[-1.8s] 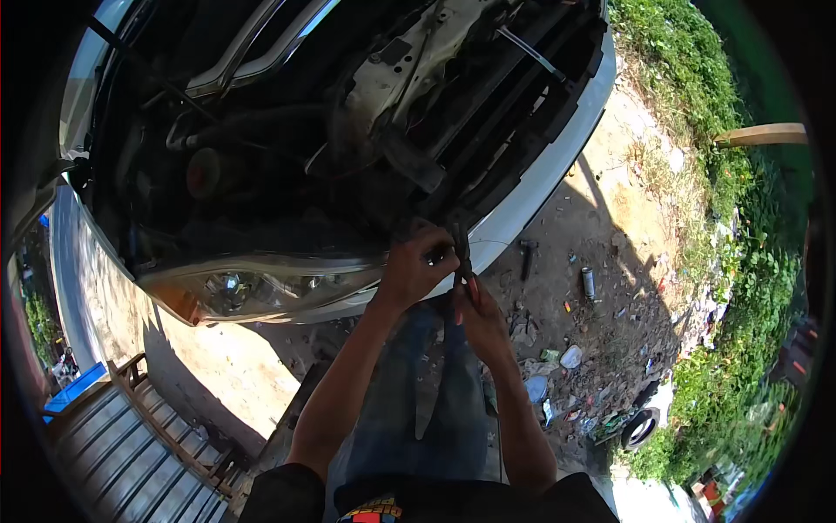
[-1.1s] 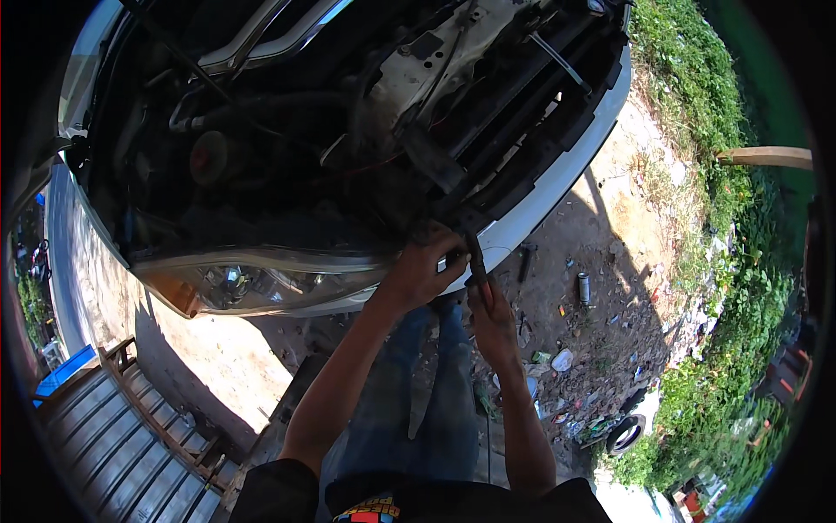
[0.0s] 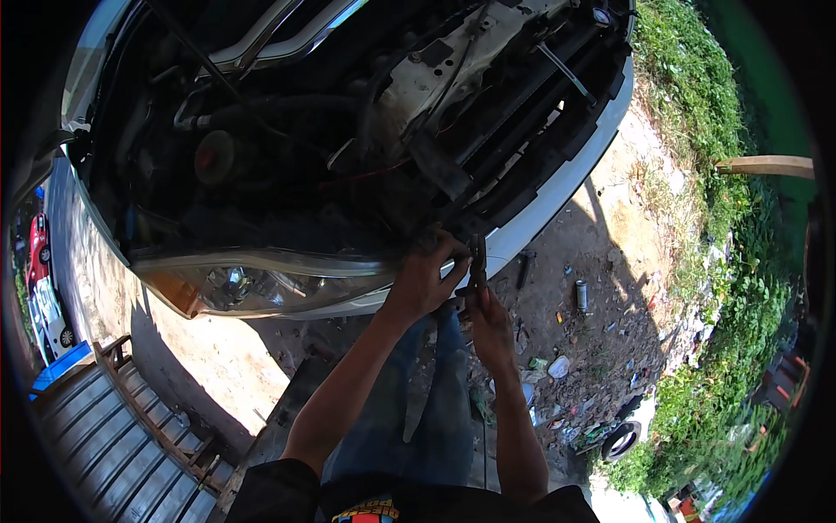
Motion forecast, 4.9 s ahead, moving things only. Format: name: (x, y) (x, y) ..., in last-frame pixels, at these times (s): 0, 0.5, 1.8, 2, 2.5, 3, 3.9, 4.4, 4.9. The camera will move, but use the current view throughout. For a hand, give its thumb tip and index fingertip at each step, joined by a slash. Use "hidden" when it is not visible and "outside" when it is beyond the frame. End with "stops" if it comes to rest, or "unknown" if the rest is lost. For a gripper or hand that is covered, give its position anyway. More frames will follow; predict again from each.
red-handled pliers: (479, 277) (479, 277) (445, 265) (433, 268) (383, 280) (395, 279) (415, 277) (447, 260) (431, 280)
black-handled hammer: (522, 271) (522, 271) (522, 271) (522, 271) (522, 271) (522, 271) (588, 334) (564, 281) (512, 317)
left hand: (467, 262)/(463, 254) (468, 261)/(465, 254) (421, 286)/(442, 284) (414, 292)/(427, 293) (403, 309)/(390, 316) (316, 326)/(319, 321) (419, 296)/(405, 296) (449, 283)/(438, 273) (432, 268)/(419, 250)
right hand: (474, 296)/(469, 296) (467, 287)/(469, 283) (427, 296)/(437, 281) (412, 301)/(422, 280) (484, 337)/(477, 334) (513, 293)/(523, 292) (567, 348)/(570, 332) (531, 316)/(543, 307) (481, 300)/(486, 292)

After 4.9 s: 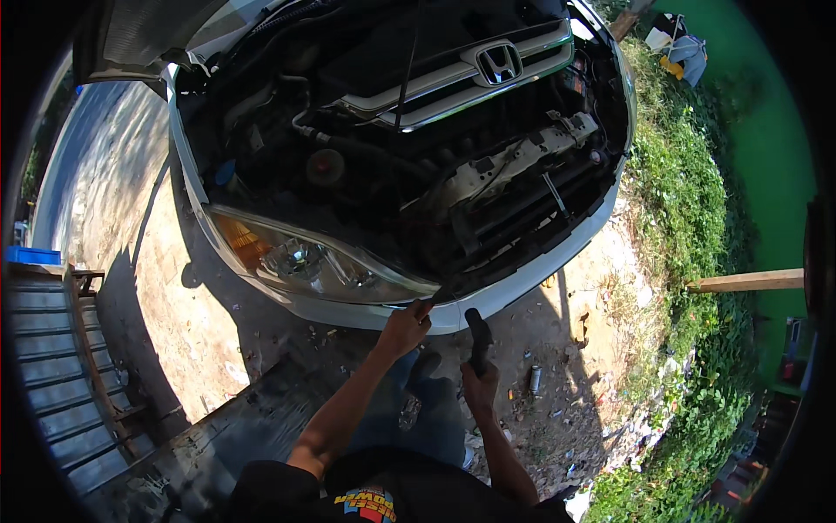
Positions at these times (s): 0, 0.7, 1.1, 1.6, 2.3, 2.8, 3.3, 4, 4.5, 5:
red-handled pliers: (427, 305) (428, 294) (432, 291) (437, 296) (437, 374) (433, 369) (465, 363) (492, 336) (489, 330) (489, 330)
black-handled hammer: (479, 343) (511, 318) (476, 309) (487, 323) (496, 405) (507, 381) (519, 311) (519, 311) hidden hidden
left hand: (431, 296)/(425, 282) (425, 315)/(418, 307) (434, 304)/(430, 292) (439, 307)/(432, 301) (440, 384)/(433, 380) (436, 373)/(428, 377) (475, 375)/(472, 365) (375, 344)/(378, 338) (399, 237)/(405, 226) (403, 237)/(403, 233)
right hand: (458, 328)/(462, 325) (494, 331)/(496, 340) (460, 330)/(466, 337) (460, 342)/(464, 352) (477, 413)/(474, 420) (490, 393)/(490, 398) (469, 358)/(460, 363) (494, 337)/(503, 332) (460, 271)/(469, 264) (418, 298)/(423, 285)

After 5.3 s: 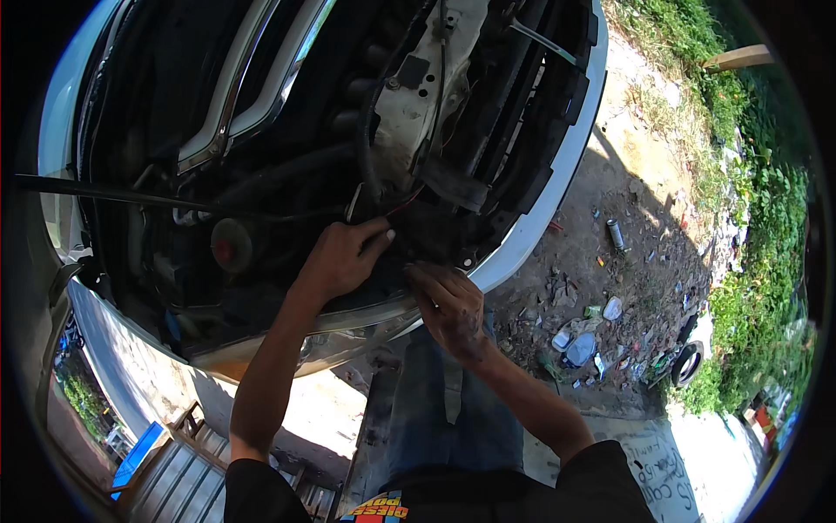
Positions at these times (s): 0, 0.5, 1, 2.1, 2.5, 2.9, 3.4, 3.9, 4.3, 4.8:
left hand: (390, 238)/(388, 233) (377, 237)/(371, 239) (397, 247)/(401, 233) (393, 219)/(389, 212) (402, 228)/(400, 224) (399, 233)/(395, 233) stops
right hand: (421, 287)/(414, 269) (412, 273)/(411, 252) (412, 278)/(408, 256) (406, 243)/(404, 237) (432, 229)/(426, 223) (437, 225)/(426, 220) (426, 240)/(420, 240) stops

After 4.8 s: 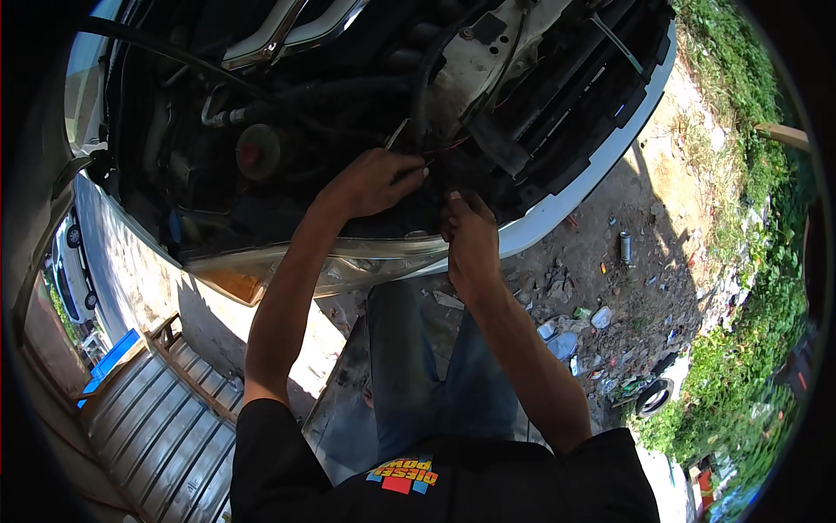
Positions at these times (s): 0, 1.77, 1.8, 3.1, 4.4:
left hand: (422, 175)/(419, 172) (429, 197)/(422, 190) (427, 196)/(421, 190) (422, 189)/(422, 181) (416, 203)/(433, 188)
right hand: (453, 193)/(441, 189) (488, 266)/(477, 233) (489, 264)/(479, 232) (442, 238)/(443, 224) (447, 212)/(424, 197)

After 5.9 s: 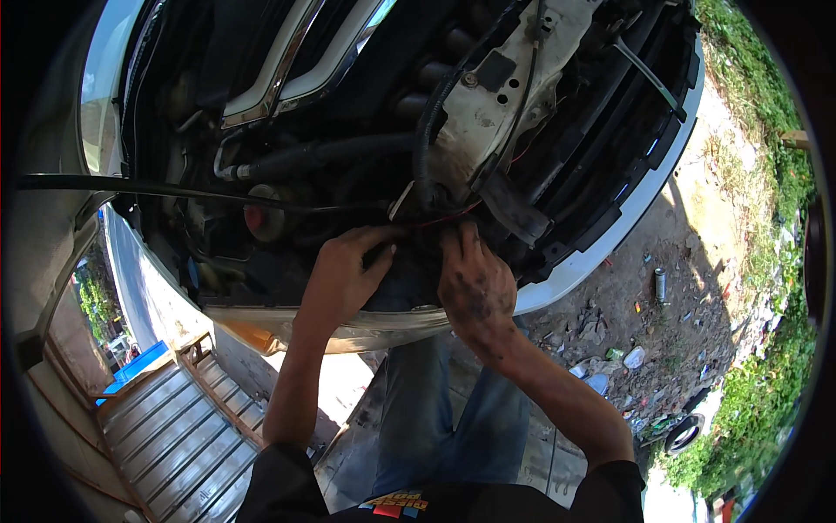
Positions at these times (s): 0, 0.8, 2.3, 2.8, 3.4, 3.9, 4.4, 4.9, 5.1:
left hand: (391, 250)/(396, 233) (414, 250)/(417, 236) (405, 226)/(396, 220) (390, 219)/(397, 233) (398, 224)/(397, 224) (401, 225)/(402, 212) (382, 230)/(387, 227) (367, 226)/(366, 221) (382, 231)/(379, 227)
right hand: (450, 260)/(453, 245) (451, 244)/(452, 232) (467, 271)/(463, 260) (450, 271)/(444, 259) (455, 258)/(455, 255) (450, 272)/(459, 278) (445, 283)/(450, 286) (436, 296)/(444, 295) (434, 299)/(441, 295)

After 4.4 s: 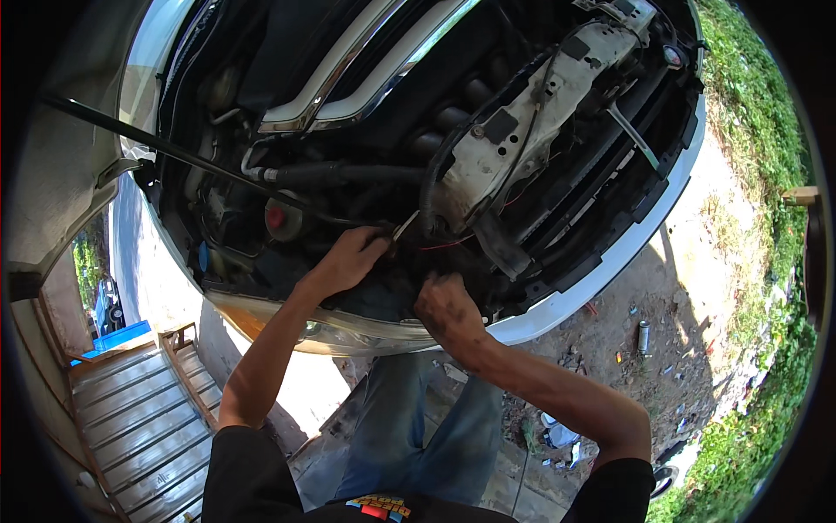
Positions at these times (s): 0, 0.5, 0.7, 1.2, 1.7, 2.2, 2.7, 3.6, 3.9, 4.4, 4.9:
left hand: (387, 250)/(391, 249) (374, 244)/(373, 240) (387, 251)/(384, 247) (389, 257)/(386, 252) (384, 261)/(380, 249) (361, 269)/(393, 260) (360, 266)/(393, 264) (366, 268)/(390, 266) (361, 267)/(388, 262) (276, 263)/(287, 262) (310, 219)/(321, 218)
right hand: (436, 306)/(440, 310) (427, 316)/(433, 317) (424, 319)/(430, 317) (422, 317)/(425, 300) (421, 316)/(424, 290) (422, 319)/(424, 292) (423, 315)/(425, 283) (399, 311)/(409, 316) (396, 307)/(406, 301) (568, 338)/(573, 332) (577, 308)/(585, 301)

